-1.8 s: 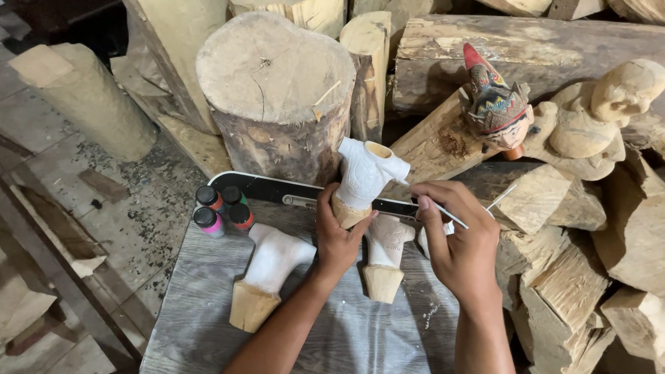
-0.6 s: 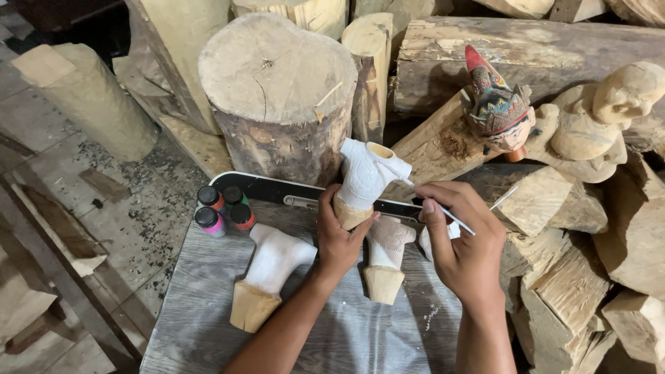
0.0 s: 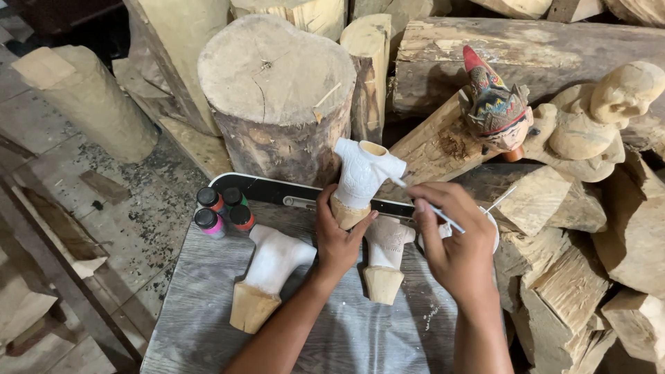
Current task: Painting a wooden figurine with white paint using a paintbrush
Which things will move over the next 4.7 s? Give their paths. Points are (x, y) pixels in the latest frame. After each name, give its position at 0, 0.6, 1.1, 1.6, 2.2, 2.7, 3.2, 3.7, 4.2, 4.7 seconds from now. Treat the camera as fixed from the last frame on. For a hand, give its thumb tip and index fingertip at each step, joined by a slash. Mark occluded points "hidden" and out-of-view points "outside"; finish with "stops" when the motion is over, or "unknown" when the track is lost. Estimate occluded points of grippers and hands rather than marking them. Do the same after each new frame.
thin paintbrush: (421, 199) (435, 195) (439, 200) (437, 192) (430, 199) (430, 186) (409, 207) (424, 198) (409, 206) (420, 199)
right hand: (420, 198)/(408, 190) (434, 188)/(422, 183) (433, 191)/(421, 189) (436, 189)/(424, 181) (425, 191)/(412, 188) (433, 187)/(420, 176) (404, 205)/(390, 200) (415, 195)/(405, 182) (402, 203)/(388, 195) (416, 195)/(404, 187)

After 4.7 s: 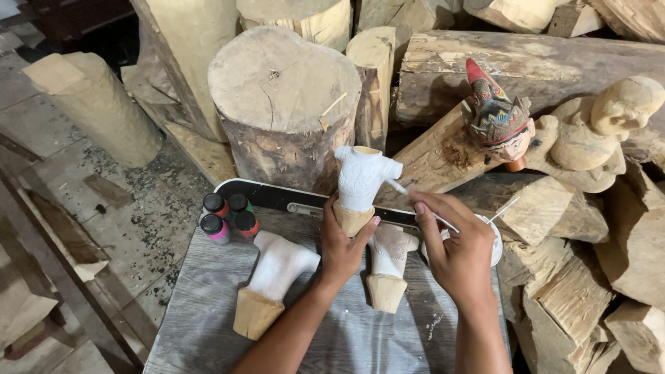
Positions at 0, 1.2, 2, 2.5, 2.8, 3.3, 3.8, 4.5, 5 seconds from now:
thin paintbrush: (424, 207) (402, 219) (411, 212) (402, 216) (395, 220) (418, 213) (386, 224) (398, 210) (409, 209)
right hand: (420, 203)/(408, 195) (398, 218)/(383, 212) (407, 207)/(394, 205) (401, 213)/(386, 210) (391, 216)/(377, 210) (416, 214)/(406, 210) (380, 230)/(374, 221) (405, 207)/(393, 212) (411, 200)/(406, 219)

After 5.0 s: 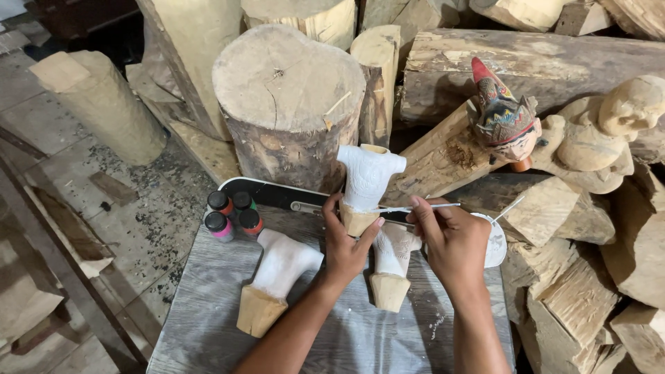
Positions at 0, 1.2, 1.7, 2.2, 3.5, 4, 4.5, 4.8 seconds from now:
thin paintbrush: (414, 209) (437, 193) (426, 196) (421, 202) (407, 208) (407, 210) (418, 195) (424, 195)
right hand: (415, 200)/(410, 219) (441, 191)/(429, 181) (426, 192)/(415, 185) (424, 196)/(408, 195) (408, 203)/(394, 201) (403, 203)/(390, 198) (423, 196)/(416, 189) (427, 195)/(421, 188)

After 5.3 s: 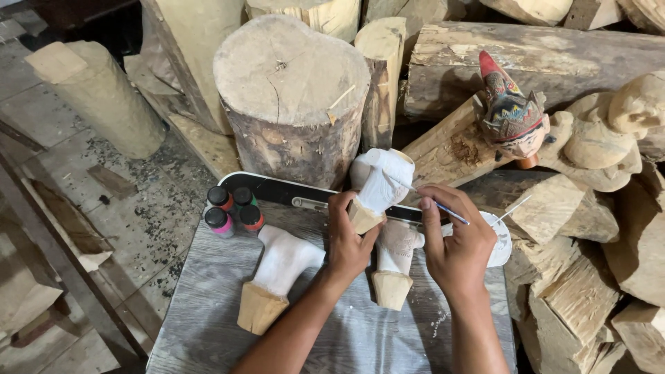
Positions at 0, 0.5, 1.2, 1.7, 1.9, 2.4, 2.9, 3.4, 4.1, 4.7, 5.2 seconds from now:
white-painted wooden torso figurine: (379, 189) (380, 188) (368, 183) (362, 177) (358, 182) (298, 242) (317, 200) (337, 199) (332, 196) (347, 186) (318, 263)
thin paintbrush: (426, 196) (430, 206) (457, 193) (478, 190) (484, 191) (491, 198) (497, 199) (501, 200) (508, 201) (520, 203) (515, 204)
left hand: (384, 218)/(356, 194) (383, 219)/(356, 194) (382, 215)/(342, 190) (384, 212)/(341, 190) (380, 217)/(340, 198) (321, 289)/(280, 258) (331, 235)/(292, 213) (338, 226)/(312, 201) (326, 223)/(303, 202) (330, 218)/(320, 174) (328, 310)/(297, 277)
right hand: (427, 195)/(421, 191) (429, 199)/(422, 200) (463, 190)/(453, 188) (480, 182)/(469, 181) (484, 187)/(473, 208) (494, 193)/(483, 197) (498, 195)/(487, 198) (503, 197)/(494, 197) (510, 195)/(500, 193) (523, 195)/(510, 192) (519, 201)/(507, 198)

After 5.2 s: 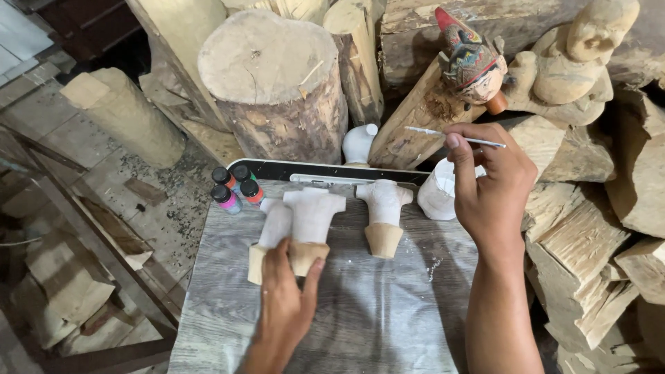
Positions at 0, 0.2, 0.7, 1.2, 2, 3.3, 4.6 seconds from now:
white-painted wooden torso figurine: (311, 228) (315, 227) (319, 224) stops
white-painted wooden torso figurine: (384, 216) (384, 216) (384, 216) (384, 216) (380, 219) (368, 166) (380, 170)
thin paintbrush: (455, 137) (454, 138) (460, 136) (472, 134) (481, 166) (487, 149) (417, 149)
left hand: (317, 262)/(290, 238) (329, 260)/(298, 239) (329, 257)/(300, 236) (338, 259)/(294, 238) (391, 248)/(371, 242) (390, 195)/(369, 184) (400, 201)/(379, 184)
right hand: (456, 133)/(449, 134) (455, 133)/(446, 134) (461, 132)/(452, 135) (472, 131)/(464, 137) (479, 163)/(478, 183) (484, 138)/(484, 160) (429, 140)/(413, 148)

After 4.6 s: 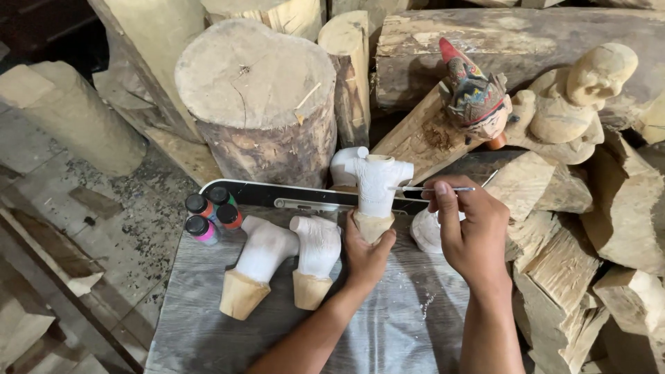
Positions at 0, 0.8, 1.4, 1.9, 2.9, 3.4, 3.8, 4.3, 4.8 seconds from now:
thin paintbrush: (431, 189) (432, 184) (441, 175) (443, 177) (450, 176) (446, 179) (448, 180) stops
right hand: (446, 181)/(426, 187) (441, 176)/(424, 183) (427, 170)/(420, 173) (429, 170)/(421, 173) (439, 168)/(432, 172) (434, 173)/(425, 173) (437, 173)/(424, 175) (435, 176)/(427, 187) (432, 179)/(429, 189)

